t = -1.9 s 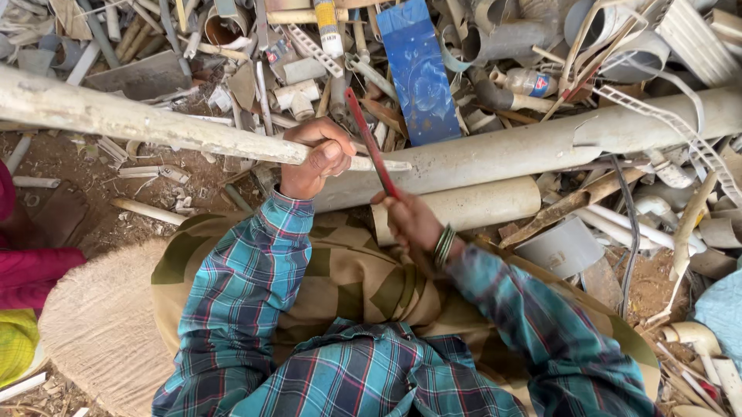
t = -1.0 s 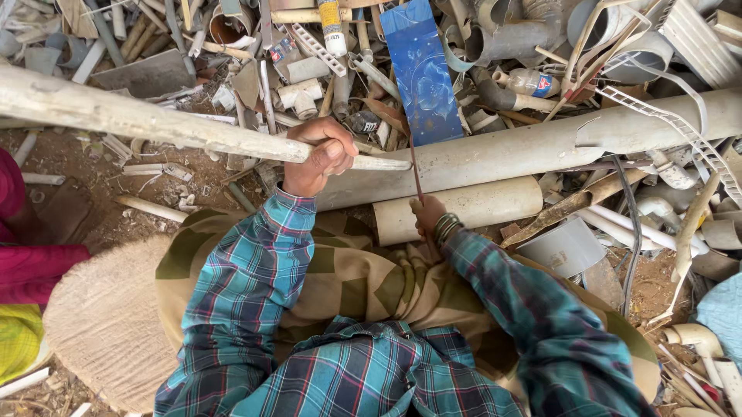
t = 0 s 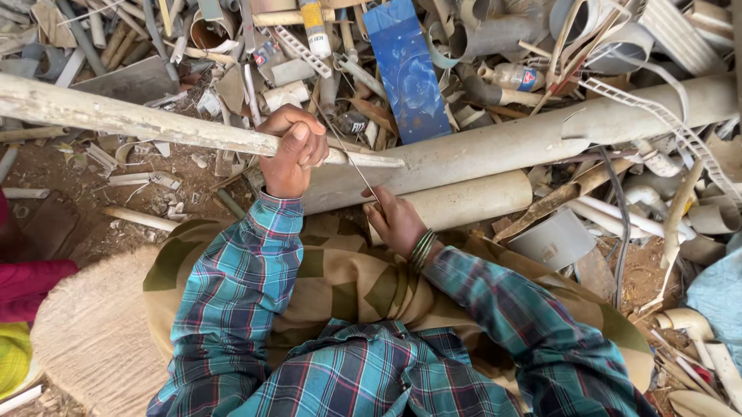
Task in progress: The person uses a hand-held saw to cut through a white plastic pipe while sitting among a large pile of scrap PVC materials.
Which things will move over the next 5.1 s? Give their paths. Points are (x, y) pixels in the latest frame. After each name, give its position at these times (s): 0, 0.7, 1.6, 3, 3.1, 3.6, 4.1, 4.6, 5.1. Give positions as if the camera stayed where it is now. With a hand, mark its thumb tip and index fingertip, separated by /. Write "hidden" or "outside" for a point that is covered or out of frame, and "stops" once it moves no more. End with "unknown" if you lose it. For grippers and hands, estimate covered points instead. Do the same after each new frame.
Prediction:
long thin white plastic pipe: (195, 131) (189, 128) (171, 123) (173, 117) (173, 119) (179, 115) (173, 118) (180, 123) (180, 126)
red hacksaw blade: (352, 162) (358, 151) (400, 164) (403, 168) (390, 168) (369, 163) (400, 167) (358, 148) (401, 162)
left hand: (299, 127)/(315, 132) (291, 119)/(306, 127) (278, 107)/(292, 112) (263, 98)/(262, 90) (265, 100)/(265, 93) (261, 95)/(244, 82) (253, 96)/(246, 84) (266, 99)/(263, 90) (257, 100)/(256, 93)
right hand: (375, 204)/(375, 192) (378, 206)/(375, 206) (381, 197)/(378, 198) (391, 199)/(391, 202) (386, 197)/(386, 198) (377, 198)/(376, 197) (390, 197)/(388, 200) (382, 195)/(382, 193) (389, 195)/(388, 196)

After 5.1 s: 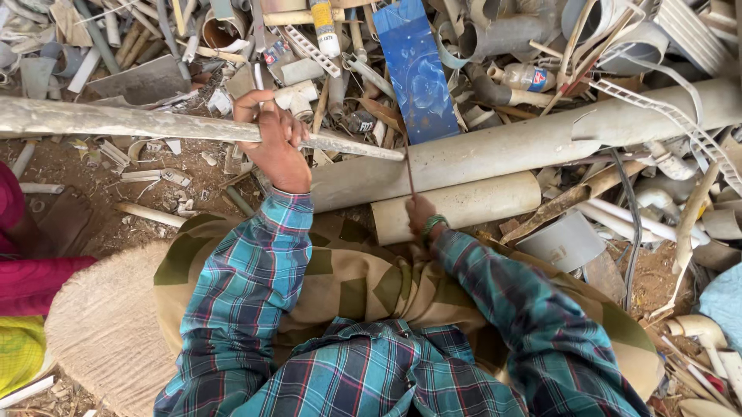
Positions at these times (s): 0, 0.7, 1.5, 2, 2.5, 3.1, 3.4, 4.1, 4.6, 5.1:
long thin white plastic pipe: (195, 127) (195, 145) (193, 133) (208, 130) (219, 142) (208, 144) (209, 150) (205, 148) (203, 136) (209, 140)
red hacksaw blade: (408, 166) (393, 178) (361, 146) (387, 145) (370, 163) (427, 161) (419, 181) (423, 184) (407, 162) (392, 175)
left hand: (269, 103)/(269, 96) (259, 109)/(241, 96) (279, 104)/(290, 97) (319, 112)/(328, 107) (266, 103)/(280, 104) (257, 107)/(272, 106) (262, 110)/(276, 110) (268, 110)/(282, 110) (253, 101)/(268, 100) (264, 104)/(279, 104)
right hand: (396, 198)/(395, 199) (385, 197)/(386, 199) (365, 201)/(365, 186) (386, 200)/(388, 189) (384, 211)/(387, 190) (411, 198)/(407, 193) (408, 201)/(404, 196) (411, 206)/(410, 198) (396, 207)/(394, 204) (400, 198)/(398, 189)

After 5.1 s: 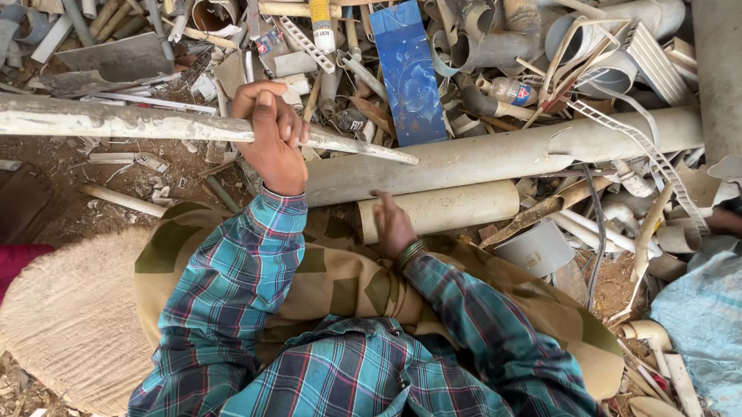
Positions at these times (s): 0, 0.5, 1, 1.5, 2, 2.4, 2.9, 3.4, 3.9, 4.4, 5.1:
long thin white plastic pipe: (203, 127) (203, 129) (203, 124) (202, 135) (213, 129) (220, 133) (232, 113) (333, 93) (403, 107) (387, 109) (409, 102)
red hacksaw blade: (378, 176) (411, 178) (396, 191) (385, 159) (357, 180) (373, 150) (377, 171) (398, 143) (416, 209) (417, 209) (417, 184)
left hand: (264, 94)/(280, 95) (264, 95)/(279, 98) (251, 92)/(263, 91) (274, 102)/(288, 104) (305, 113)/(319, 118) (312, 117)/(325, 118) (341, 115)/(351, 114) (384, 103)/(391, 102) (433, 104)/(438, 59) (417, 103)/(426, 50) (442, 91)/(445, 55)
right hand: (385, 199)/(382, 190) (390, 203)/(385, 202) (381, 215)/(378, 215) (375, 205)/(372, 194) (366, 214)/(365, 206) (374, 205)/(372, 196) (383, 216)/(382, 208) (381, 199)/(375, 194) (404, 218)/(401, 214) (394, 226)/(387, 223) (391, 216)/(393, 210)

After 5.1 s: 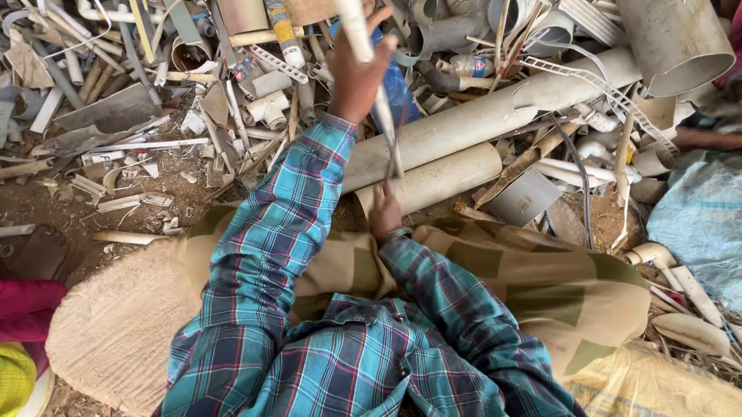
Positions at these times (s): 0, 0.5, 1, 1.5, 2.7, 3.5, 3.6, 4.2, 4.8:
long thin white plastic pipe: (365, 58) (341, 54) (320, 59) (342, 53) (340, 57) (350, 58) (350, 62) (365, 64) (347, 57)
red hacksaw blade: (394, 148) (394, 175) (367, 152) (382, 130) (391, 185) (383, 168) (374, 130) (380, 174) (389, 177)
left hand: (390, 42)/(384, 10) (368, 36)/(368, 18) (341, 32)/(342, 8) (363, 42)/(368, 24) (364, 42)/(364, 20) (373, 49)/(374, 23) (377, 51)/(378, 29) (389, 58)/(393, 36) (368, 45)/(359, 4)
right hand: (378, 182)/(379, 178) (374, 186)/(372, 184) (359, 185)/(361, 178) (358, 182)/(360, 176) (365, 193)/(365, 193) (362, 191)/(361, 190) (358, 186)/(358, 183) (362, 192)/(360, 191) (366, 192)/(363, 193)

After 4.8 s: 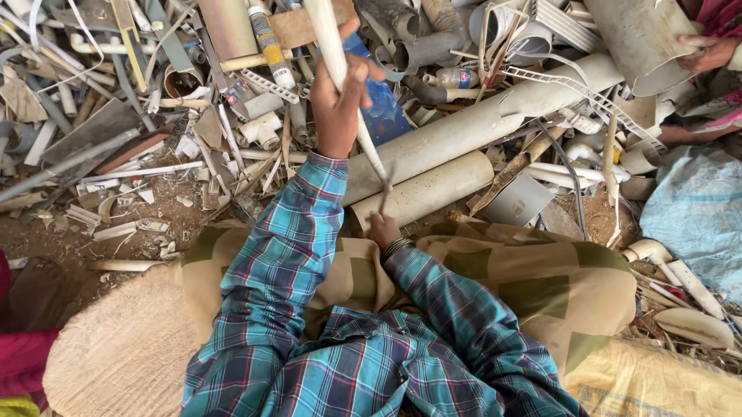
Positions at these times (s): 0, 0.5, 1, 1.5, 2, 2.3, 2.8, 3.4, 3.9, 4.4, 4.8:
long thin white plastic pipe: (341, 79) (340, 78) (337, 77) (367, 81) (352, 81) (366, 83) (365, 89) (367, 94) (357, 95) (362, 94) (342, 92)
red hacksaw blade: (387, 189) (363, 152) (383, 187) (381, 148) (386, 184) (387, 191) (379, 154) (380, 165) (376, 201) (368, 167) (368, 177)
left hand: (361, 67)/(350, 28) (356, 67)/(351, 36) (344, 59)/(351, 45) (374, 79)/(385, 59) (370, 75)/(363, 51) (383, 90)/(377, 72) (373, 103)/(374, 80) (372, 105)/(372, 87) (373, 104)/(360, 90) (378, 109)/(365, 94) (362, 103)/(344, 87)
right hand: (365, 204)/(362, 206) (355, 206)/(353, 204) (361, 205)/(357, 207) (360, 207)/(357, 207) (362, 205)/(359, 207) (363, 207)/(359, 210) (358, 208)/(354, 208) (353, 214)/(349, 214) (353, 217)/(349, 217) (348, 217)/(344, 215) (353, 211)/(348, 209)

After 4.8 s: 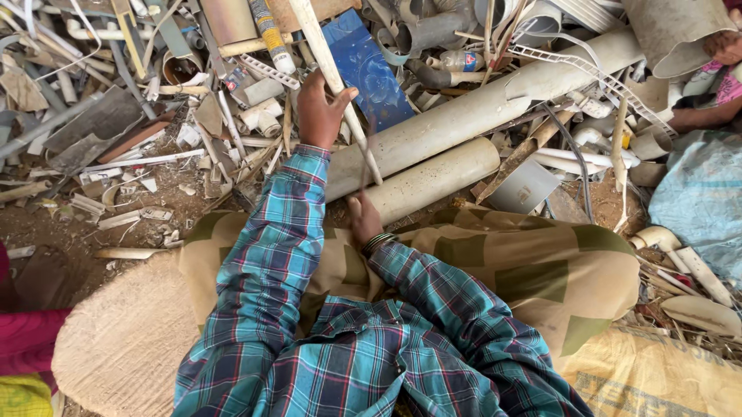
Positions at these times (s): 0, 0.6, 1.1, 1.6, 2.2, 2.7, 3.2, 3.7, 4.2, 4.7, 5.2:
long thin white plastic pipe: (335, 81) (344, 87) (344, 83) (340, 90) (338, 92) (335, 91) (335, 89) (332, 92) (342, 84) (308, 87) (303, 92)
red hacksaw blade: (365, 168) (368, 146) (370, 172) (368, 195) (357, 194) (364, 149) (365, 171) (367, 193) (356, 168) (355, 163) (379, 174)
left hand: (355, 92)/(337, 77) (359, 105)/(356, 89) (358, 106)/(357, 90) (356, 98)/(350, 84) (354, 96)/(343, 84) (349, 99)/(342, 86) (347, 100)/(342, 88) (343, 92)/(333, 84) (354, 68)/(342, 51) (325, 87)/(320, 75) (323, 93)/(311, 84)
right hand: (351, 202)/(347, 201) (352, 205)/(347, 202) (349, 209)/(344, 207) (347, 213)/(341, 211) (350, 215)/(344, 211) (349, 208)/(343, 204) (338, 214)/(331, 209) (353, 206)/(340, 214) (358, 212)/(349, 216) (360, 200)/(348, 207) (370, 193)/(353, 204)

